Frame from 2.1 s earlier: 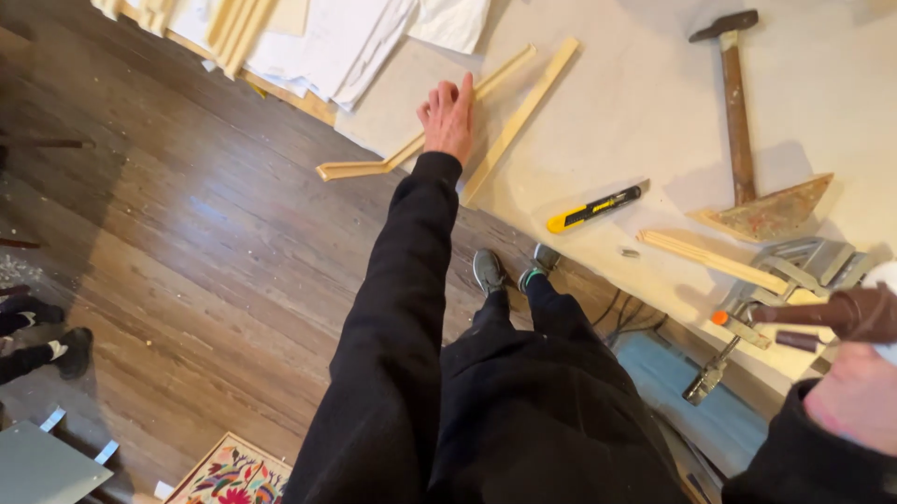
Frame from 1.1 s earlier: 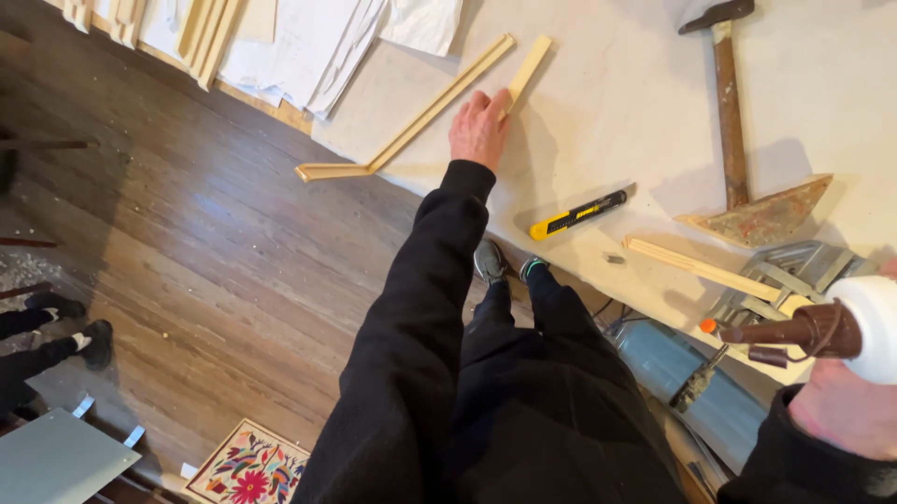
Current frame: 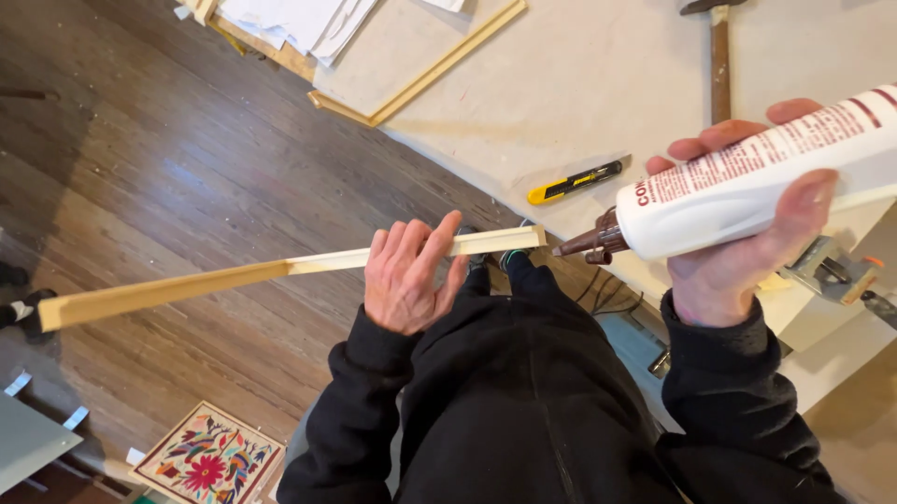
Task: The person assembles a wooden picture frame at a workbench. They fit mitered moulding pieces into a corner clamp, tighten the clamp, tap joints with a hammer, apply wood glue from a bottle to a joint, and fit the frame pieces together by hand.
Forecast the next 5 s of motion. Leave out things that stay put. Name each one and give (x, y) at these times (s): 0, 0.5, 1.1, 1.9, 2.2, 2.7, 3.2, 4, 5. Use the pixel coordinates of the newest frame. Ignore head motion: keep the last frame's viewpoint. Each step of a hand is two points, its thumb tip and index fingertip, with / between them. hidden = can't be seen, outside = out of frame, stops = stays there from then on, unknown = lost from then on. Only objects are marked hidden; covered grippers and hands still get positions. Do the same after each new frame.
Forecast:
white glue bottle with brown nozzle: (764, 179) (763, 183) (732, 180) (531, 138) (531, 139) (538, 127) outside outside hidden
L-shaped wooden frame half: (322, 262) (322, 259) (361, 259) (471, 233) (472, 233) (476, 232) (395, 265) (332, 301) (316, 263)
left hand: (461, 252)/(453, 210) (470, 260)/(463, 211) (505, 242)/(494, 212) (580, 257)/(581, 225) (581, 261)/(585, 228) (587, 264)/(585, 245) (519, 254)/(510, 230) (465, 246)/(446, 206) (479, 240)/(470, 188)
right hand: (819, 198)/(771, 130) (819, 200)/(779, 127) (769, 205)/(745, 141) (601, 161)/(556, 68) (592, 169)/(563, 72) (604, 146)/(570, 47) unknown

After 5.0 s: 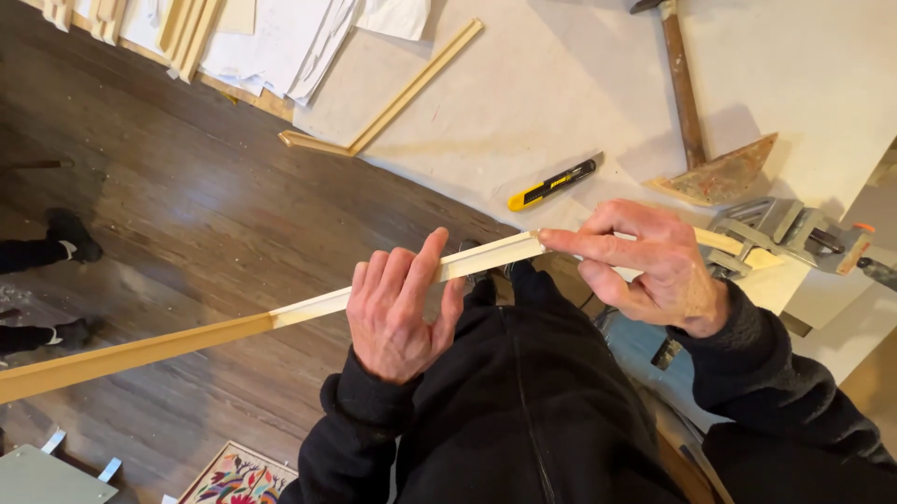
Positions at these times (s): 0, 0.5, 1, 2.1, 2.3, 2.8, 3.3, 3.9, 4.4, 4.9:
L-shaped wooden frame half: (306, 309) (305, 312) (301, 316) (298, 315) (299, 315) (299, 317) (303, 313) (297, 316) (300, 319) (120, 347)
left hand: (456, 273)/(440, 225) (456, 281)/(442, 230) (456, 282)/(440, 231) (455, 284)/(439, 232) (455, 284)/(439, 233) (456, 284)/(440, 232) (457, 284)/(441, 231) (454, 285)/(437, 233) (454, 289)/(438, 236) (238, 368)/(245, 307)
right hand: (590, 257)/(550, 233) (604, 253)/(564, 238) (615, 267)/(571, 260) (598, 255)/(556, 241) (600, 255)/(556, 239) (598, 258)/(559, 243) (611, 256)/(571, 244) (608, 259)/(568, 254) (616, 263)/(573, 254) (590, 185)/(573, 143)

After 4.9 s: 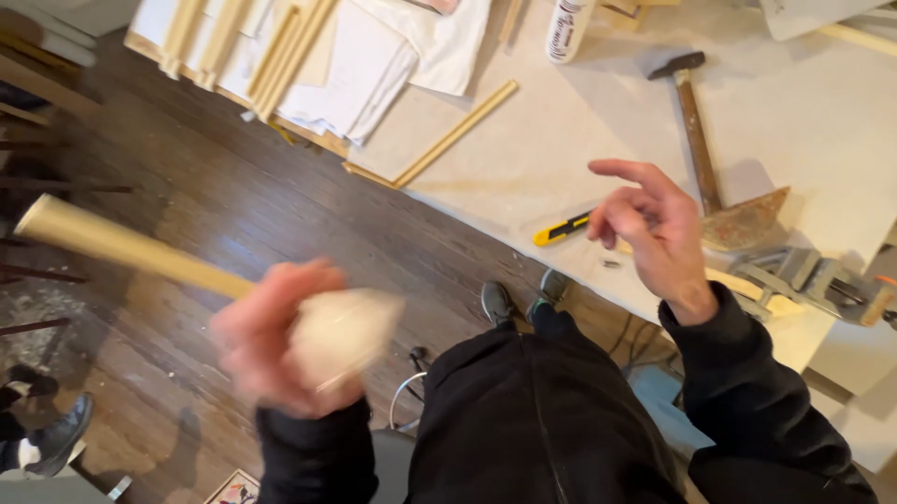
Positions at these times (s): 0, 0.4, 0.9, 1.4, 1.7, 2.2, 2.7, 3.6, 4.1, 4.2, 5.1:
L-shaped wooden frame half: (231, 287) (390, 330) (370, 252) (363, 290) (360, 286) (359, 281) (353, 283) (352, 284) (353, 285) (353, 286) (518, 235)
left hand: (314, 316)/(321, 273) outside/(54, 371) (443, 285)/(423, 240) (477, 282)/(505, 241) (476, 284)/(507, 242) (475, 286)/(512, 242) (475, 287)/(511, 242) (474, 285)/(508, 241) (474, 286)/(508, 242) (475, 288)/(509, 242) (608, 326)/(630, 313)
right hand: (608, 207)/(594, 171) (566, 202)/(566, 114) (534, 234)/(606, 121) (602, 259)/(588, 230) (591, 257)/(573, 237) (603, 259)/(581, 244) (607, 251)/(586, 230) (608, 270)/(577, 253) (613, 269)/(581, 253) (614, 269)/(583, 252) (587, 265)/(576, 200)

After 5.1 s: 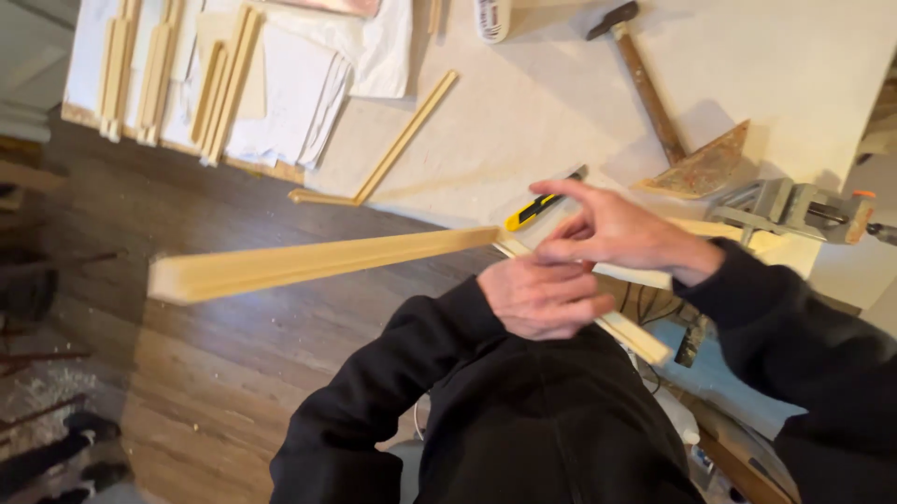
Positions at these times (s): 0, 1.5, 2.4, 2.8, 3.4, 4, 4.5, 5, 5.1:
L-shaped wooden frame half: (469, 239) (781, 140) (761, 127) (741, 103) stops
L-shaped wooden frame half: (380, 172) (437, 114) (381, 188) (383, 192) (324, 248) (312, 253) stops
left hand: (583, 309)/(601, 293) (414, 134)/(409, 107) (425, 182)/(433, 150) (471, 216)/(478, 192) (457, 260)/(464, 236) (461, 266)/(467, 242) (460, 269)/(467, 244) stops
right hand: (551, 252)/(531, 188) (807, 160)/(871, 120) (800, 151)/(852, 112) (627, 200)/(612, 182) (575, 254)/(549, 221) (587, 252)/(556, 229) (589, 256)/(556, 239) (587, 248)/(552, 227) (587, 246)/(552, 225)

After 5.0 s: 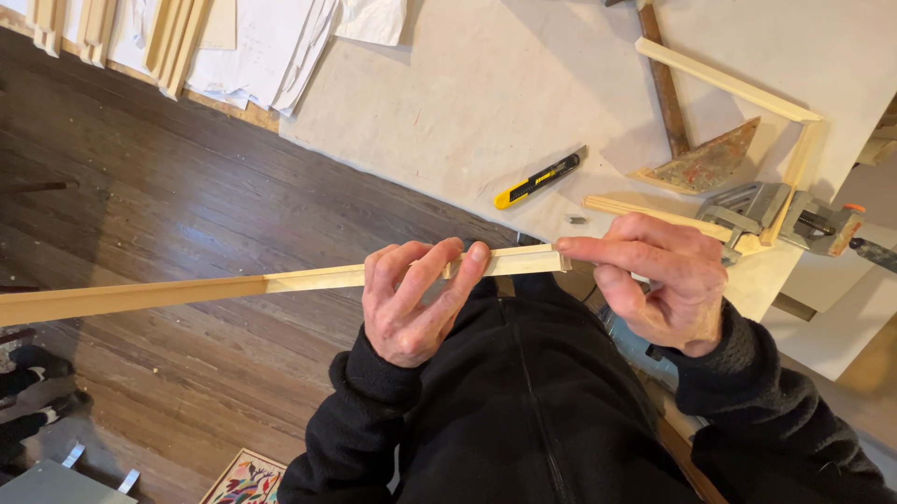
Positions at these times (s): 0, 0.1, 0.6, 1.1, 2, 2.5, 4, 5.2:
L-shaped wooden frame half: (301, 280) (301, 280) (303, 280) (300, 282) (297, 286) (296, 301) (299, 297) (329, 329)
left hand: (465, 276)/(482, 250) (466, 276)/(482, 249) (466, 275)/(483, 249) (462, 272)/(477, 249) (459, 265)/(475, 239) (464, 256)/(475, 229) (445, 255)/(440, 233) outside
right hand: (610, 262)/(576, 238) (611, 260)/(578, 236) (608, 263)/(574, 238) (614, 263)/(585, 242) (582, 266)/(604, 243) (561, 251)/(604, 237) (588, 274)/(633, 193) (519, 248)/(584, 93)

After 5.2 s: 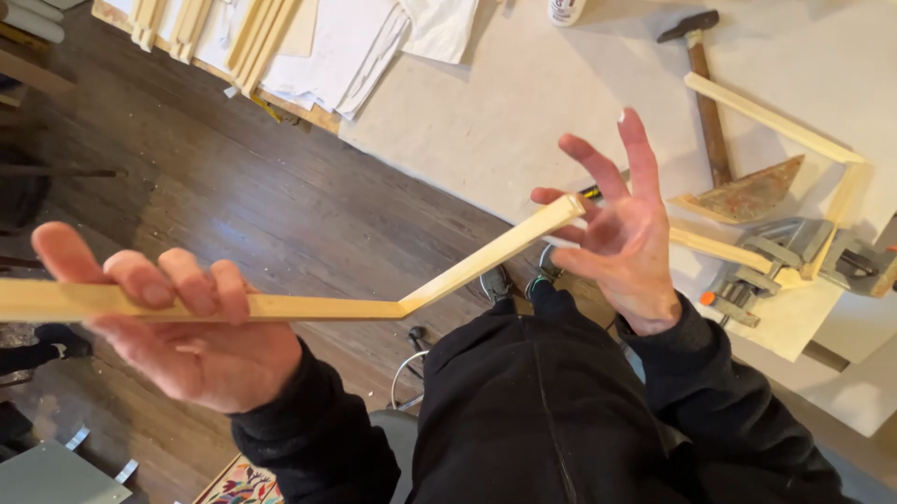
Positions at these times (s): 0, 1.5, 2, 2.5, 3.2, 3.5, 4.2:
L-shaped wooden frame half: (371, 309) (340, 319) (336, 319) (338, 319) (337, 319) (336, 320) (329, 321)
left hand: (89, 326)/(54, 251) (488, 296)/(512, 244) (489, 298)/(512, 246) (490, 297)/(513, 246) (484, 295)/(511, 243) stops
right hand: (557, 250)/(630, 112) (590, 306)/(573, 256) (600, 310)/(575, 245) (617, 320)/(583, 254) (610, 332)/(576, 261) (596, 335)/(575, 260) (590, 335)/(576, 256)

